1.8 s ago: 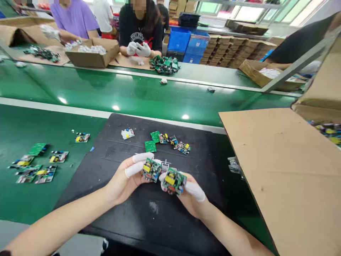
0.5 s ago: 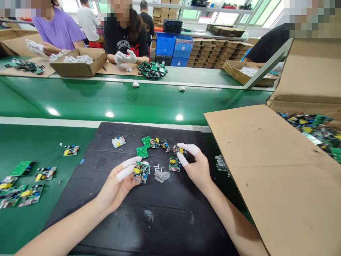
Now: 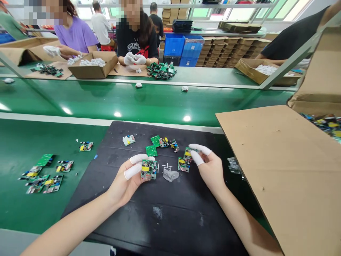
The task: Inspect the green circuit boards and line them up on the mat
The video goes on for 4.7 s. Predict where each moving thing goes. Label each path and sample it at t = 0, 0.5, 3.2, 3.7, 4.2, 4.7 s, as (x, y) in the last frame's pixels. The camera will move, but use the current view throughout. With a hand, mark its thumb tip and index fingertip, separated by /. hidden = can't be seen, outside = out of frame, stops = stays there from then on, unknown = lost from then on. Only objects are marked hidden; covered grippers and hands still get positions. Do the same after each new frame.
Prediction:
green circuit board with yellow transformer: (149, 169) (147, 168) (163, 184) (163, 184) (164, 186) (165, 188)
left hand: (144, 163)/(146, 155) (143, 159)/(145, 154) (167, 195)/(164, 174) (162, 191)/(163, 174) stops
right hand: (192, 150)/(188, 145) (170, 174)/(168, 165) (165, 176)/(164, 172) (169, 179)/(167, 179) (170, 178)/(171, 182) (172, 180)/(171, 183)

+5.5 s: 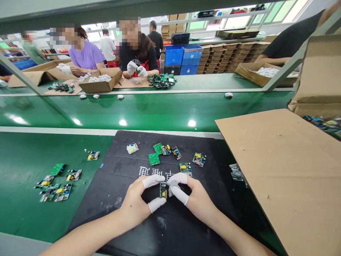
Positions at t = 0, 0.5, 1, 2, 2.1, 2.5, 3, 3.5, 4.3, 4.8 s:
green circuit board with yellow transformer: (163, 190) (156, 186) (159, 185) (163, 189) (163, 191) (165, 195) (163, 192) (166, 195) (162, 191) (165, 188)
grey translucent plastic piece: (173, 187) (174, 187) (178, 190) (176, 189) (177, 191) (177, 191) (178, 190) (179, 194) (184, 191) (175, 183)
left hand: (162, 196)/(162, 180) (153, 179)/(161, 173) (156, 182)/(161, 169) (163, 198)/(162, 179) (164, 198)/(163, 180) (166, 200)/(165, 182) (164, 200)/(164, 183) (166, 202)/(165, 184) (163, 200)/(163, 181) (160, 186)/(162, 175)
right hand: (171, 185)/(169, 187) (176, 188)/(167, 179) (180, 200)/(173, 182) (171, 189)/(169, 185) (172, 189)/(169, 186) (170, 189)/(169, 186) (172, 190)/(170, 186) (173, 188)/(170, 188) (179, 188)/(176, 189) (178, 187)/(169, 175)

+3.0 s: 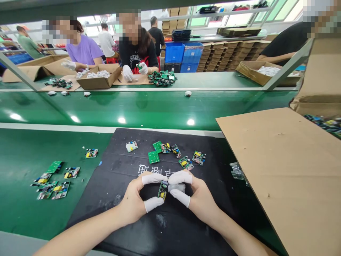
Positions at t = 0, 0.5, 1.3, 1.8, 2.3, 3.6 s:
grey translucent plastic piece: (177, 188) (179, 192) (184, 189) (174, 181) (165, 174) (165, 174)
left hand: (163, 199)/(164, 181) (166, 201)/(164, 183) (162, 198)/(163, 179) (160, 185)/(162, 173) (155, 192)/(161, 181) (155, 190)/(160, 182)
right hand: (172, 188)/(170, 185) (173, 187)/(170, 186) (179, 186)/(176, 187) (178, 186)/(169, 173) (168, 194)/(161, 179) (166, 194)/(159, 184)

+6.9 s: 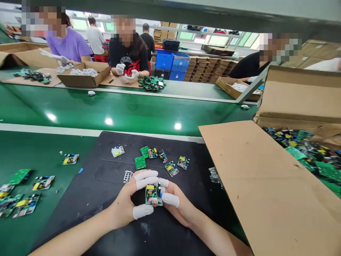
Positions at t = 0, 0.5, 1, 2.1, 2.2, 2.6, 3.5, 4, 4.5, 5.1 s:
green circuit board with yellow transformer: (153, 195) (154, 198) (155, 202) (158, 194) (158, 195) (159, 198) (49, 158) (42, 159) stops
green circuit board with yellow transformer: (140, 163) (140, 163) (140, 163) (140, 163) (140, 163) (140, 163) (140, 163) (140, 163) (146, 177) (154, 199)
left hand: (152, 207)/(157, 180) (152, 202)/(159, 186) (154, 209)/(159, 185) (153, 200)/(157, 184) (152, 198)/(158, 184) (150, 200)/(158, 185) (57, 152)/(40, 157) (133, 166)/(134, 152) (141, 174)/(143, 183) (149, 188)/(154, 196)
right hand: (160, 195)/(149, 183) (155, 204)/(144, 201) (161, 210)/(146, 200) (157, 206)/(161, 186) (155, 205)/(160, 187) (154, 207)/(158, 189) (163, 181)/(159, 174) (162, 181)/(156, 177) (160, 186)/(157, 170) (157, 201)/(150, 183)

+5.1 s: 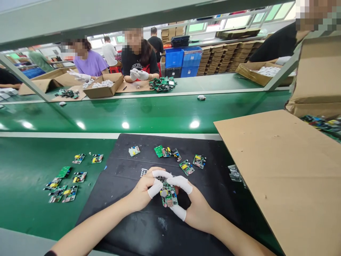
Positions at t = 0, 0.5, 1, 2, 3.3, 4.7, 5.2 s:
green circuit board with yellow transformer: (169, 195) (169, 192) (168, 194) (167, 199) (177, 176) (170, 188) (171, 187)
left hand: (163, 184)/(169, 193) (162, 179)/(165, 186) (163, 191)/(164, 191) (165, 199)/(163, 195) (162, 178)/(167, 174) (169, 189)/(166, 178) (167, 188)/(165, 175)
right hand: (172, 197)/(165, 180) (169, 201)/(165, 180) (169, 201)/(162, 180) (167, 206)/(159, 183) (177, 181)/(176, 162) (172, 194)/(165, 176) (171, 193)/(166, 173)

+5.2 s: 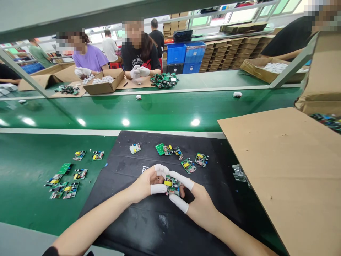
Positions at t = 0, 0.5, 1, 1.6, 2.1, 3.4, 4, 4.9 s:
green circuit board with yellow transformer: (173, 186) (176, 181) (173, 179) (155, 171) (154, 168) (165, 186) (165, 183) (157, 174)
grey translucent plastic piece: hidden hidden hidden (169, 179) hidden (180, 190) (181, 180) (171, 188)
left hand: (168, 186)/(167, 173) (161, 177)/(169, 175) (163, 180)/(172, 171) (158, 170)/(159, 169) (156, 169)/(159, 168) (167, 186)/(170, 184) (165, 183)/(166, 182) (158, 173)/(159, 173)
right hand: (173, 191)/(168, 171) (179, 176)/(172, 173) (177, 178)/(172, 173) (178, 179)/(172, 170) (174, 183)/(167, 179) (173, 185)/(170, 186) (179, 175)/(177, 172) (170, 192)/(173, 177)

